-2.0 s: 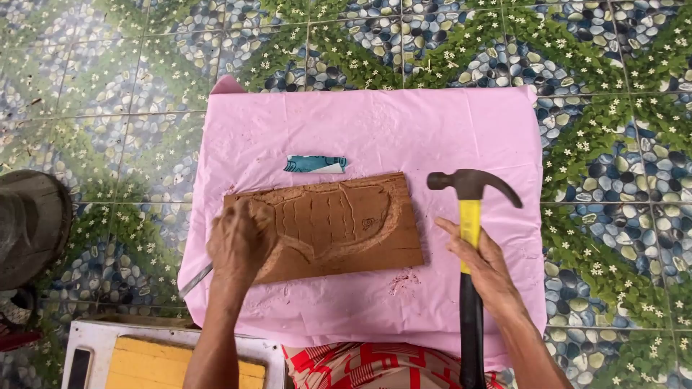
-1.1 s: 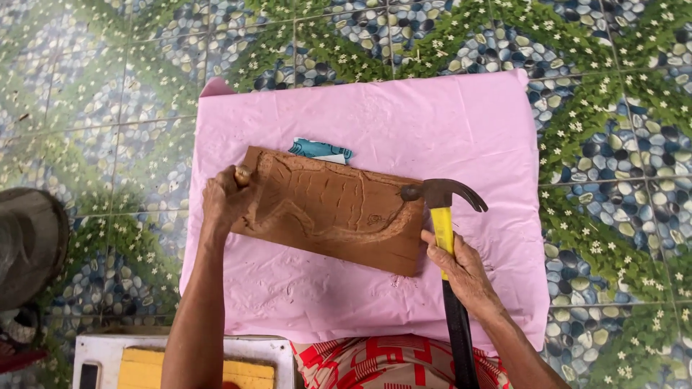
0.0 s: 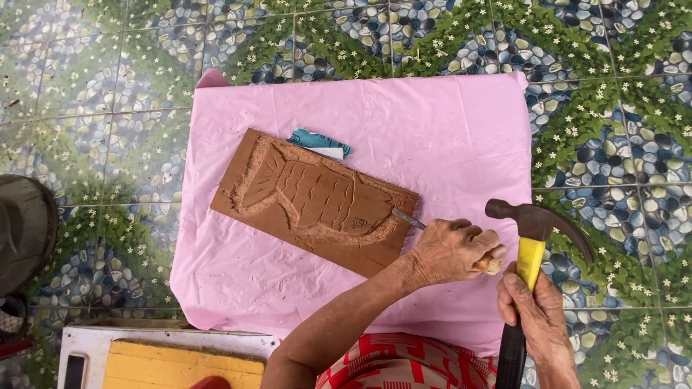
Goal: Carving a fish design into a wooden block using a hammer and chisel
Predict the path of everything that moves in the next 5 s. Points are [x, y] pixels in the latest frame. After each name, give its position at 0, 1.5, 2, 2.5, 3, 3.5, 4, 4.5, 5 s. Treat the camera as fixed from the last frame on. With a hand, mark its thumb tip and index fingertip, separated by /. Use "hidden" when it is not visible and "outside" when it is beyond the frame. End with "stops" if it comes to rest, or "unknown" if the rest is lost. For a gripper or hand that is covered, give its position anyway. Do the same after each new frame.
claw hammer with yellow and black handle: [527, 272] [606, 320] [561, 302] [571, 303] [604, 311] [566, 299] [557, 296] [597, 301] [558, 293]
chisel with wooden handle: [449, 242] [460, 223] [457, 220] [456, 219] stops
left hand: [497, 245]/[485, 243] [495, 216]/[489, 221] [490, 209]/[484, 217] [491, 212]/[483, 218] [488, 215]/[483, 222] [487, 216]/[487, 217] [497, 221]/[483, 217] [487, 221]/[480, 220] [490, 215]/[476, 216]
right hand: [510, 276]/[505, 279] [582, 323]/[568, 323] [534, 310]/[530, 315] [551, 310]/[546, 326] [581, 314]/[566, 322] [575, 296]/[539, 324] [576, 305]/[530, 314] [618, 309]/[564, 310] [577, 290]/[534, 308]

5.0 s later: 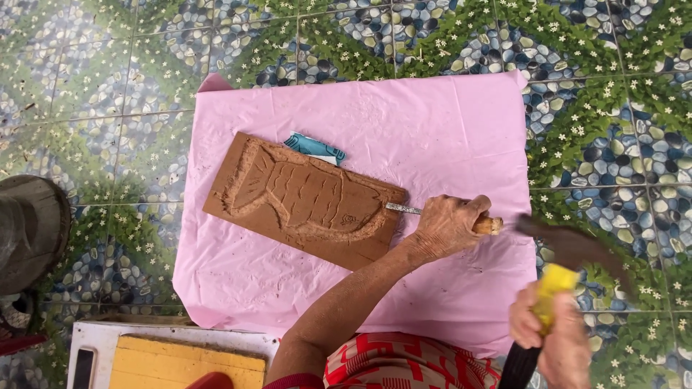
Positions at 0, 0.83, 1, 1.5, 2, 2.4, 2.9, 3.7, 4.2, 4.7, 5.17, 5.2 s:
claw hammer with yellow and black handle: [552, 291] [542, 285] [591, 287] [559, 287] [533, 285] [528, 284] [544, 281] [542, 279] [544, 275] [531, 266] [531, 270] [530, 271]
chisel with wooden handle: [447, 217] [441, 217] [440, 216] [440, 213] [431, 212] [429, 211] [428, 209] [423, 209] stops
left hand: [486, 213]/[473, 214] [485, 216]/[469, 214] [477, 215]/[469, 212] [479, 210]/[469, 211] [477, 213]/[461, 208] [478, 221]/[460, 206] [475, 212]/[459, 208] [473, 218]/[456, 204] [464, 211]/[455, 203] [458, 215]/[454, 208] [465, 216]/[451, 206] [466, 216]/[451, 206]
right hand: [571, 288]/[528, 307] [564, 288]/[526, 309] [613, 295]/[560, 302] [581, 284]/[534, 300] [548, 287]/[517, 310] [544, 284]/[514, 309] [567, 281]/[529, 305] [564, 279]/[524, 303] [558, 276]/[525, 291] [533, 268]/[514, 281] [540, 273]/[509, 286] [540, 274]/[508, 287]

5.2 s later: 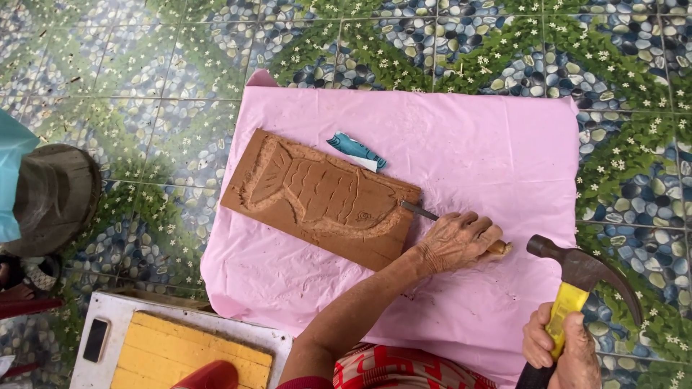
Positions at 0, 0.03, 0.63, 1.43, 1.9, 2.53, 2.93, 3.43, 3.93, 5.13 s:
claw hammer with yellow and black handle: [567, 308] [566, 310] [558, 314] [584, 316] [575, 307] [562, 306] [554, 311] [552, 312] [563, 313] [555, 303]
left hand: [505, 244]/[491, 232] [506, 244]/[491, 232] [506, 234]/[488, 226] [502, 210]/[482, 213] [499, 211]/[483, 212] [502, 218]/[483, 214] [502, 222]/[480, 216] [496, 212]/[477, 216] [499, 215]/[478, 218] [496, 222]/[486, 217]
right hand: [577, 313]/[540, 321] [578, 314]/[540, 322] [575, 322]/[536, 335] [600, 329]/[553, 324] [579, 310]/[542, 317] [579, 319]/[534, 323] [565, 318]/[529, 323] [568, 321]/[528, 330] [576, 318]/[537, 324] [568, 311]/[529, 318]

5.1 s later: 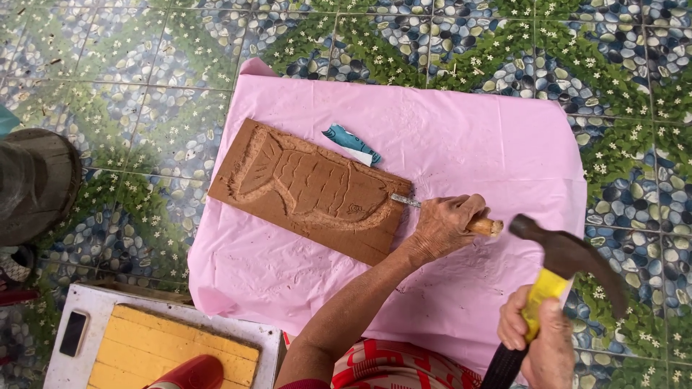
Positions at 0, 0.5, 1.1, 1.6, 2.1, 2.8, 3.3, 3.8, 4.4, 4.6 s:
claw hammer with yellow and black handle: [543, 296] [532, 296] [557, 300] [540, 302] [537, 302] [554, 302] [562, 300] [557, 305] [535, 303] [600, 318]
left hand: [488, 217]/[478, 213] [497, 228]/[473, 209] [496, 221]/[469, 212] [494, 225]/[473, 211] [488, 238]/[476, 203] [494, 235]/[475, 211] [496, 233]/[475, 212] [498, 230]/[472, 211] [494, 220]/[469, 212] [498, 241]/[470, 213]
right hand: [555, 304]/[517, 310] [545, 302]/[510, 312] [573, 309]/[530, 315] [554, 311]/[517, 315] [549, 307]/[513, 312] [570, 311]/[527, 313] [579, 312]/[535, 313] [544, 300]/[531, 316] [548, 304]/[515, 320] [627, 327]/[568, 324]

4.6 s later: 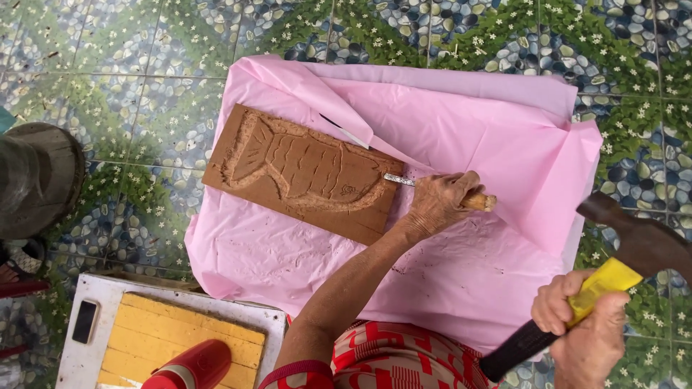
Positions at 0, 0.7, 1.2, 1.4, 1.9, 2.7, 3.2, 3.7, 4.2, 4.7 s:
claw hammer with yellow and black handle: [598, 289] [533, 270] [564, 272] [557, 281] [500, 288] [489, 272] stops
chisel with wooden handle: [441, 190] [435, 188] [435, 188] [435, 189] [433, 188] [431, 189] [420, 201] [388, 226] [363, 231] [342, 229]
pink plastic sheet: [388, 201] [388, 201] [388, 201] [388, 201] [388, 201] [388, 201] [388, 201] [388, 201] [388, 201] [385, 169]
left hand: [498, 218]/[469, 191] [493, 207]/[465, 187] [478, 187]/[464, 188] [486, 195]/[464, 189] [474, 186]/[462, 187] [472, 188]/[459, 191] [471, 202]/[453, 204] [433, 223]/[416, 229] [404, 226]/[386, 234] [372, 232]/[366, 228]
right hand: [624, 296]/[565, 296] [548, 272]/[514, 287] [582, 281]/[535, 285] [555, 284]/[533, 293] [468, 288]/[488, 272] [459, 264]/[481, 255] [510, 235]/[517, 226] [461, 176]/[467, 153] [405, 124]/[401, 134] [414, 5]/[410, 8]

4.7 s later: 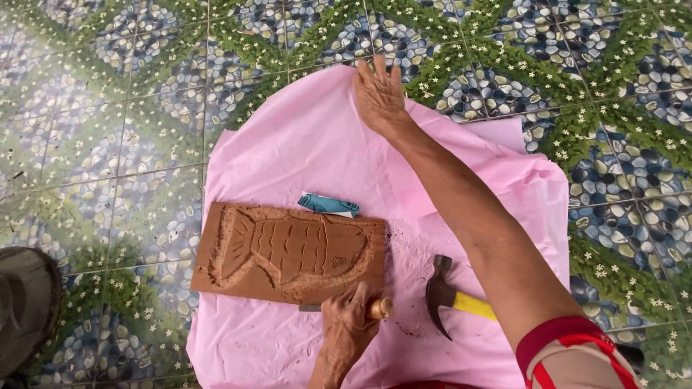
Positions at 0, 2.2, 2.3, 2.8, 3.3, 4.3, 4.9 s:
claw hammer with yellow and black handle: [480, 308] [480, 308] [480, 308] [502, 313] [518, 292] [515, 305] [576, 305]
chisel with wooden handle: [347, 308] [384, 304] [388, 306] [416, 297] [458, 307] [421, 250] [423, 246]
pink plastic sheet: [376, 243] [379, 263] stops
left hand: [377, 303]/[371, 302] [422, 291]/[406, 304] [424, 293]/[412, 305] [459, 300]/[439, 294] [504, 314]/[484, 312] [456, 234]/[442, 249] [463, 234]/[442, 243]
right hand: [364, 85]/[361, 87] [542, 169]/[534, 165] [512, 227]/[504, 217] [490, 317]/[498, 299] [526, 307]/[513, 311] [510, 324]/[501, 323] [553, 323]/[546, 319]

